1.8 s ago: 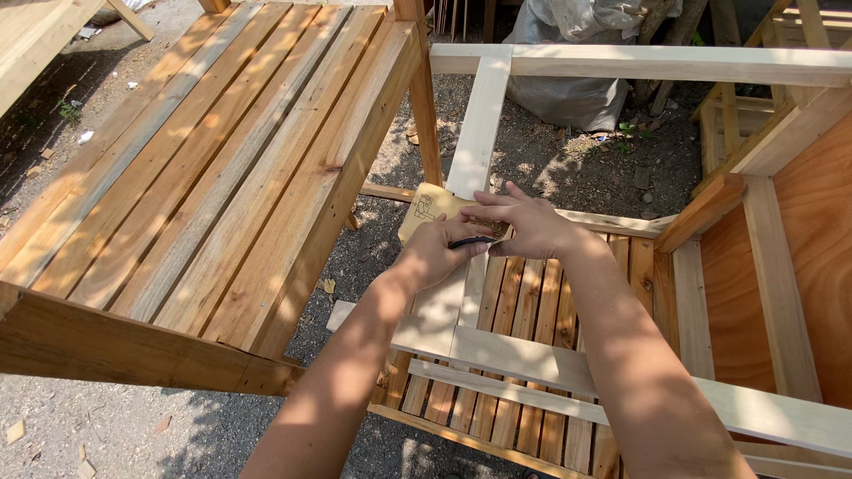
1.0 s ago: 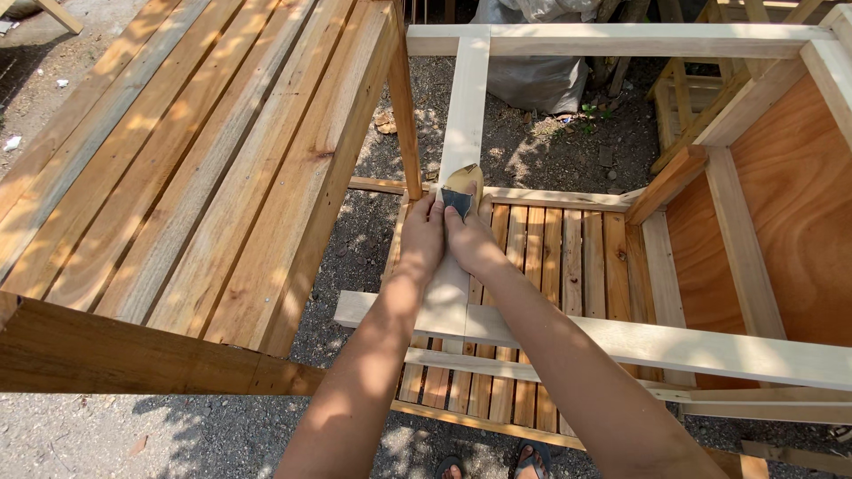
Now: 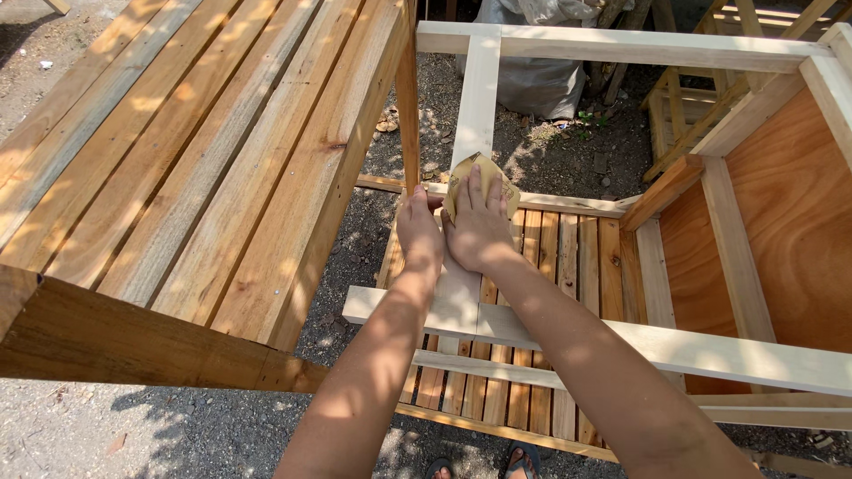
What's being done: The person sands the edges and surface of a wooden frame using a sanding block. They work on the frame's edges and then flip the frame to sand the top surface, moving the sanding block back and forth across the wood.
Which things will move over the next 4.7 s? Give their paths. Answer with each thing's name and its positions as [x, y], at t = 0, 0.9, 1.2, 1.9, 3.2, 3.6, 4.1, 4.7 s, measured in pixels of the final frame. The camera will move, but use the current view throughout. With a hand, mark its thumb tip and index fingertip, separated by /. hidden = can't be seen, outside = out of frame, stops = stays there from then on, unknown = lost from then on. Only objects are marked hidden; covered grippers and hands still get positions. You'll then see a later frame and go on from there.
folded sandpaper, dark grit with yellow backing: [481, 188] [464, 165] [437, 187] [436, 181] [453, 215] [439, 226] [453, 214] [447, 189]
left hand: [415, 189]/[436, 199] [424, 207]/[405, 171] [447, 220]/[432, 150] [443, 184]/[462, 207] [458, 232]/[442, 207] [442, 229]/[445, 238] [454, 237]/[440, 215] [452, 202]/[455, 203]
right hand: [442, 213]/[465, 173] [429, 194]/[426, 161] [447, 214]/[428, 203] [468, 189]/[496, 162] stops

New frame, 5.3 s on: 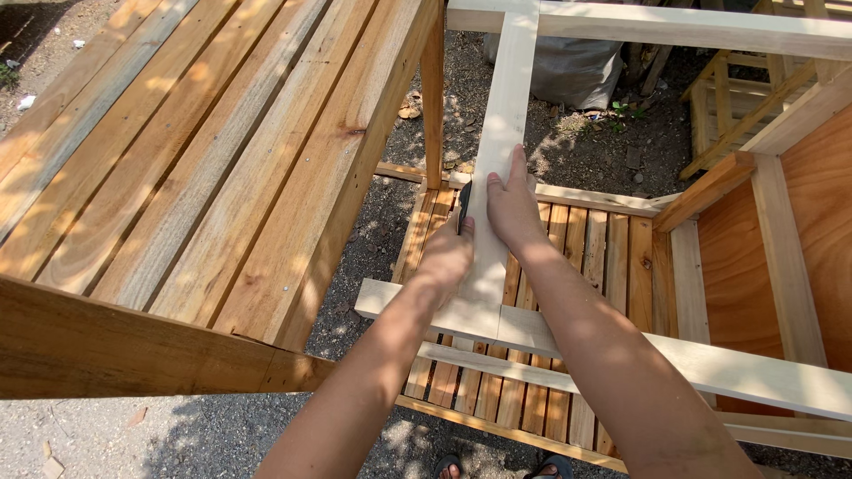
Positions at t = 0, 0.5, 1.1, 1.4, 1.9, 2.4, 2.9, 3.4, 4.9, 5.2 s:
folded sandpaper, dark grit with yellow backing: [463, 208] [455, 205] [453, 207] [453, 178] [456, 176] [454, 178] [453, 177] [452, 191] [447, 198] [459, 146]
left hand: [470, 219]/[464, 220] [463, 212]/[469, 233] [459, 217]/[470, 237] [463, 180]/[484, 198] [464, 180]/[482, 199] [465, 177]/[486, 201] [463, 184]/[481, 214] [462, 198]/[481, 216] [453, 205]/[468, 219] [466, 148]/[484, 169]

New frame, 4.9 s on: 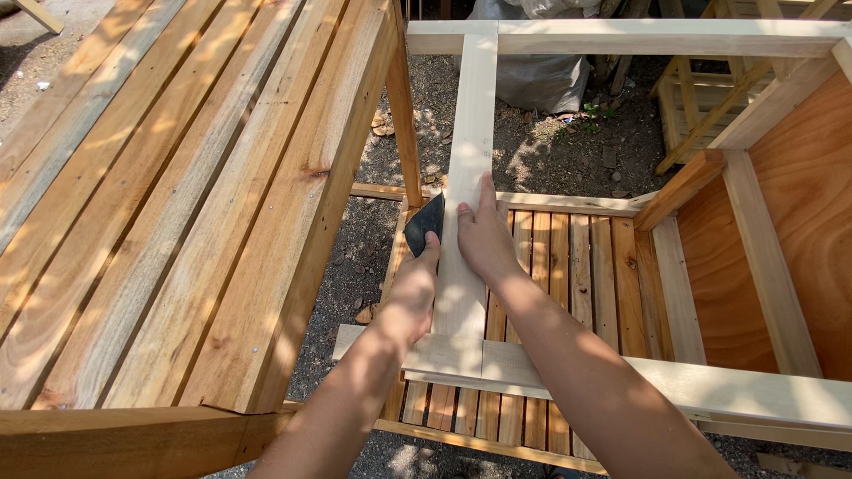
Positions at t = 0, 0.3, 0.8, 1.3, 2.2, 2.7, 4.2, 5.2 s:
folded sandpaper, dark grit with yellow backing: [425, 224] [433, 169] [426, 221] [431, 178] [423, 235] [439, 144] [435, 216] [424, 302]
left hand: [431, 231]/[448, 242] [440, 171]/[460, 190] [432, 226]/[451, 252] [439, 181]/[458, 204] [431, 238]/[443, 259] [445, 146]/[450, 167] [440, 220]/[449, 240] [411, 306]/[410, 311]
right hand: [464, 203]/[491, 172] [463, 206]/[490, 176] [464, 204]/[491, 173] [460, 209]/[489, 178] [460, 210]/[487, 177] [457, 212]/[485, 182] [480, 202]/[488, 176] [485, 188]/[495, 168]

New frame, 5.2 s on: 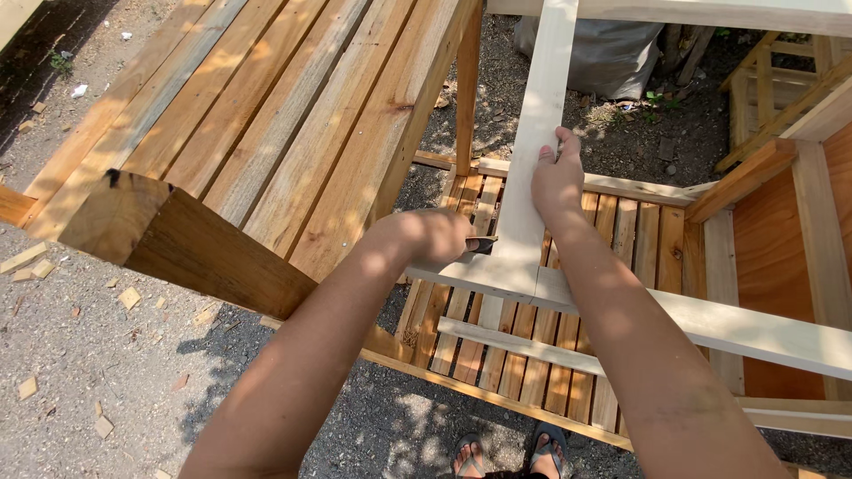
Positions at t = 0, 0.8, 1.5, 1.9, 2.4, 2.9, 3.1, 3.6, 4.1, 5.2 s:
folded sandpaper, dark grit with yellow backing: [477, 245] [478, 231] [480, 246] [440, 248] [446, 254] [441, 249] [450, 251] [447, 251] [454, 253] [481, 238]
left hand: [465, 246]/[461, 253] [480, 237]/[458, 247] [462, 253]/[467, 260] [442, 262]/[444, 268] [468, 257]/[464, 256] [461, 262]/[454, 269] [468, 268]/[458, 272] [466, 262]/[465, 268] [486, 263]/[476, 265] [478, 244]/[454, 260]

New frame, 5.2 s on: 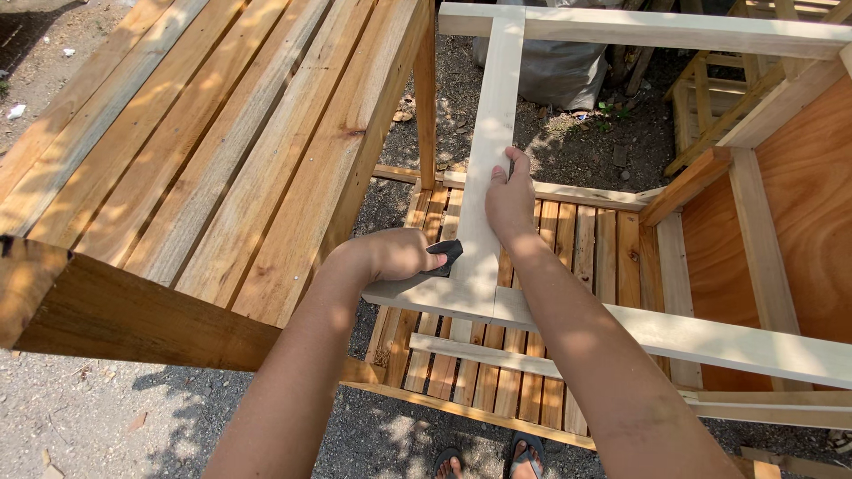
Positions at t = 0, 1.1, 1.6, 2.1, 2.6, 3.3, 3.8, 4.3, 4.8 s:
folded sandpaper, dark grit with yellow backing: [443, 257] [456, 175] [464, 161] [462, 153] [471, 160] [537, 157] [514, 133] [506, 147] [514, 156]
left hand: [441, 264]/[417, 280] [462, 176]/[474, 196] [469, 161]/[476, 165] [470, 155]/[462, 138] [500, 185]/[511, 146] [478, 165]/[453, 142] [456, 169]/[463, 164] [453, 161]/[454, 157] [452, 169]/[457, 164]
right hand: [500, 168]/[508, 150] [489, 171]/[517, 154] [489, 186]/[512, 170] [494, 188]/[508, 172] [525, 187]/[536, 132] [543, 168]/[544, 151] [479, 162]/[496, 123] [461, 165]/[484, 122] [461, 160]/[492, 128]

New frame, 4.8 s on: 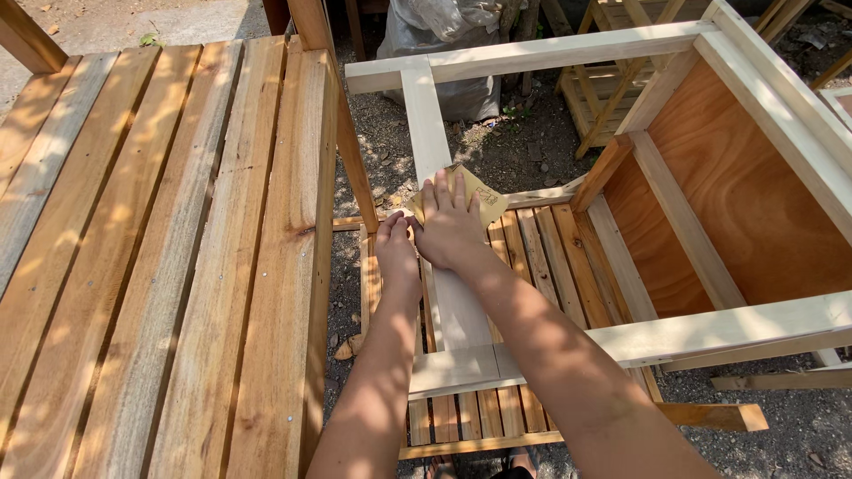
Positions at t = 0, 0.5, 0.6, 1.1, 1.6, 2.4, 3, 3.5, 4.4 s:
folded sandpaper, dark grit with yellow backing: [459, 198] [455, 213] [451, 200] [451, 212] [454, 225] [462, 217] [464, 234] [464, 203] [462, 201]
left hand: [400, 222]/[403, 214] [390, 223]/[398, 215] [398, 225]/[407, 218] [395, 220]/[387, 212] [399, 220]/[389, 209] [398, 220]/[392, 207] [396, 219]/[394, 207] [410, 217]/[395, 200] [400, 213]/[379, 194]
right hand: [411, 216]/[430, 177] [413, 244]/[415, 208] [407, 228]/[419, 188] [414, 243]/[428, 194] [422, 261]/[432, 211] [419, 253]/[427, 206] [424, 274]/[431, 225] [420, 233]/[427, 186] [414, 224]/[429, 184]

